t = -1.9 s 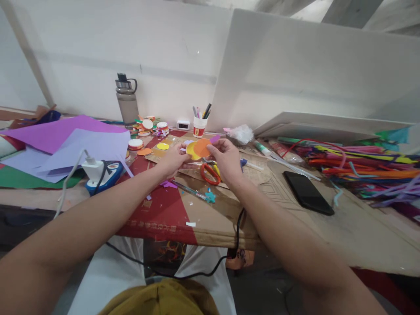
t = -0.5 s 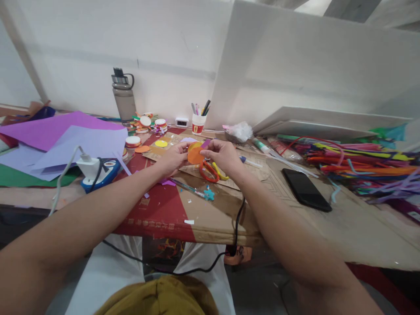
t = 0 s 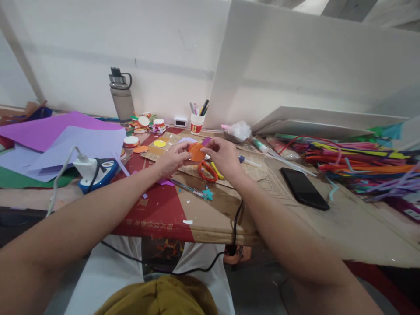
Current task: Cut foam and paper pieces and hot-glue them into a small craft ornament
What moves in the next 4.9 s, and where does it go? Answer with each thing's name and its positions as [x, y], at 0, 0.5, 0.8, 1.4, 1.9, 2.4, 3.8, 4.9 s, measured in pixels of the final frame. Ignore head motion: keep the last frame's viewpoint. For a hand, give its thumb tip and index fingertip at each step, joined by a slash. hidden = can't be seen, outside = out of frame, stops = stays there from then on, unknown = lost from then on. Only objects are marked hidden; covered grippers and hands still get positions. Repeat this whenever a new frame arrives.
left hand: [196, 156]/[200, 148] [198, 157]/[201, 152] [197, 155]/[200, 149] [199, 151]/[201, 150] [200, 150]/[204, 152] [198, 151]/[203, 156] [199, 155]/[199, 155] [189, 139]/[197, 143]

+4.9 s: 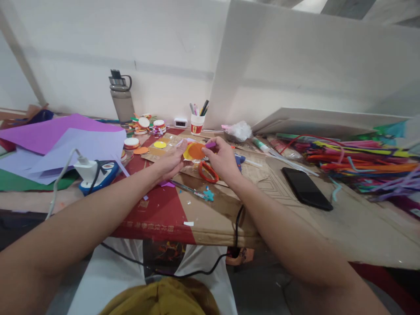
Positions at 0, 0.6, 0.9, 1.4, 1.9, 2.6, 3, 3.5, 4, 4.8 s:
yellow round craft piece: [189, 153] [191, 163] [185, 153] [184, 154] [190, 156] hidden hidden hidden hidden hidden
orange foam circle with purple tab: [197, 151] [199, 151] [203, 145] [200, 148] [193, 155] [194, 155] [194, 154] [192, 155] [194, 154] [193, 158]
left hand: [190, 140]/[197, 144] [198, 162]/[199, 154] [191, 149]/[188, 145] [186, 147]/[184, 145] [194, 153]/[197, 149] [194, 148]/[201, 145] [199, 153]/[199, 146] [196, 149]/[197, 148] [195, 150]/[195, 149] [199, 153]/[195, 153]
right hand: [203, 148]/[206, 147] [206, 146]/[208, 145] [209, 141]/[212, 141] [205, 145]/[209, 145] [200, 150]/[202, 149] [199, 151]/[201, 153] [199, 151]/[206, 146] [197, 152]/[201, 149] stops

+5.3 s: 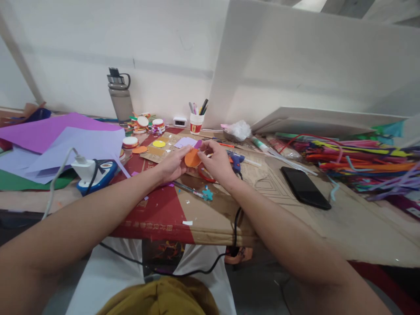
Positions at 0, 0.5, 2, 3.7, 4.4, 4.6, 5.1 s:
yellow round craft piece: hidden [189, 152] [177, 147] [174, 146] [171, 145] [172, 146] [176, 148]
orange foam circle with purple tab: [192, 158] [189, 156] [193, 167] stops
blue hot glue gun: [236, 159] [236, 159] [236, 159] hidden [202, 140] [200, 145] [198, 148]
left hand: [191, 147]/[199, 150] [190, 143]/[198, 147] [174, 133]/[185, 142] [165, 134]/[181, 138] [162, 135]/[177, 138] [163, 136]/[176, 139] [168, 137]/[180, 138]
right hand: [199, 153]/[198, 148] [195, 154]/[198, 154] [196, 163]/[199, 155] unknown

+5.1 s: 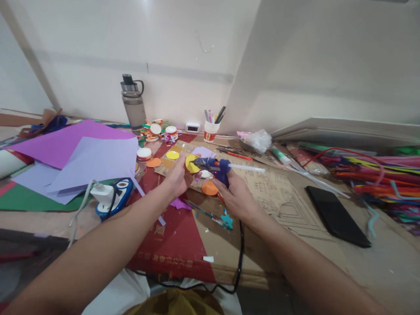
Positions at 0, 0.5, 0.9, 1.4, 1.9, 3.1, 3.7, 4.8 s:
yellow round craft piece: [193, 164] [193, 163] [190, 161] [191, 161] [193, 164] [193, 163] [191, 161] [187, 157]
blue hot glue gun: [219, 167] [218, 167] [217, 168] [215, 169] [217, 168] [217, 168] [218, 170] [261, 170]
left hand: [185, 152]/[197, 153] [185, 151]/[198, 153] [182, 149]/[196, 151] [182, 148]/[197, 151] [185, 149]/[199, 152] [185, 150]/[199, 153] [183, 148]/[198, 151] [179, 146]/[193, 148]
right hand: [214, 178]/[212, 165] [214, 178]/[212, 166] [213, 179]/[211, 168] [213, 180]/[211, 171] [213, 179]/[211, 169] [213, 179]/[213, 170] [214, 180]/[212, 172] [260, 175]/[265, 183]

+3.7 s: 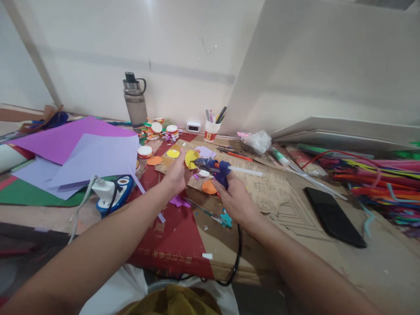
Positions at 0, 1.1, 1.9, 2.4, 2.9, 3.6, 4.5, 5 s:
orange foam circle with purple tab: [209, 187] [209, 187] [210, 187] [209, 166] [200, 162] [202, 162] [204, 166] [203, 167]
blue hot glue gun: [219, 168] [261, 170] [261, 177] stops
left hand: [184, 147]/[199, 150] [180, 144]/[194, 147] [184, 144]/[197, 146] [189, 146]/[198, 150] [196, 149]/[201, 155] [211, 165]/[206, 158] [212, 165]/[207, 165] [211, 167]/[207, 166]
right hand: [214, 179]/[213, 171] [259, 175]/[265, 183] [214, 188]/[218, 183] [215, 164]/[216, 162] [208, 161]/[209, 160] [210, 160]/[212, 162] [208, 162]/[210, 165] [207, 161]/[208, 163]

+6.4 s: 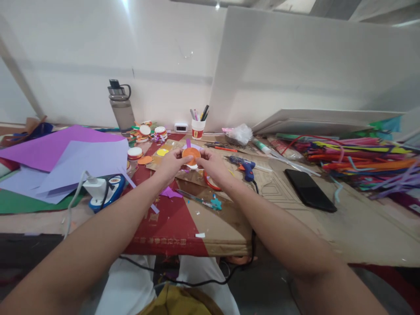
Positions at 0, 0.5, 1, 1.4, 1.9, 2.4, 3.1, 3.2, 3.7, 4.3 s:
orange foam circle with purple tab: [191, 157] [192, 160] [179, 151] [174, 147] [177, 150] [183, 155] [182, 159] [183, 159] [184, 152] [180, 153]
blue hot glue gun: [245, 165] [245, 165] [245, 165] [245, 165] [245, 165] [245, 165] [245, 165] [245, 165] [242, 162] [241, 133]
small purple paper strip: hidden hidden [185, 169] [185, 169] [184, 172] [184, 172] [187, 177] [188, 177] [190, 181] [190, 181]
left hand: [195, 158]/[192, 155] [194, 156]/[192, 159] [179, 147]/[175, 147] [174, 143]/[171, 145] [177, 146]/[175, 148] [184, 152]/[182, 152] [184, 157]/[182, 155] [185, 156]/[182, 155] [184, 149]/[181, 150] [180, 151]/[176, 151]
right hand: [195, 160]/[193, 157] [195, 161]/[195, 162] [207, 147]/[205, 148] [195, 163]/[191, 163] [190, 175]/[190, 177] [189, 173]/[191, 174] [195, 173]/[195, 174] [192, 177]/[193, 178] [236, 167]/[243, 162] [234, 151]/[237, 143]

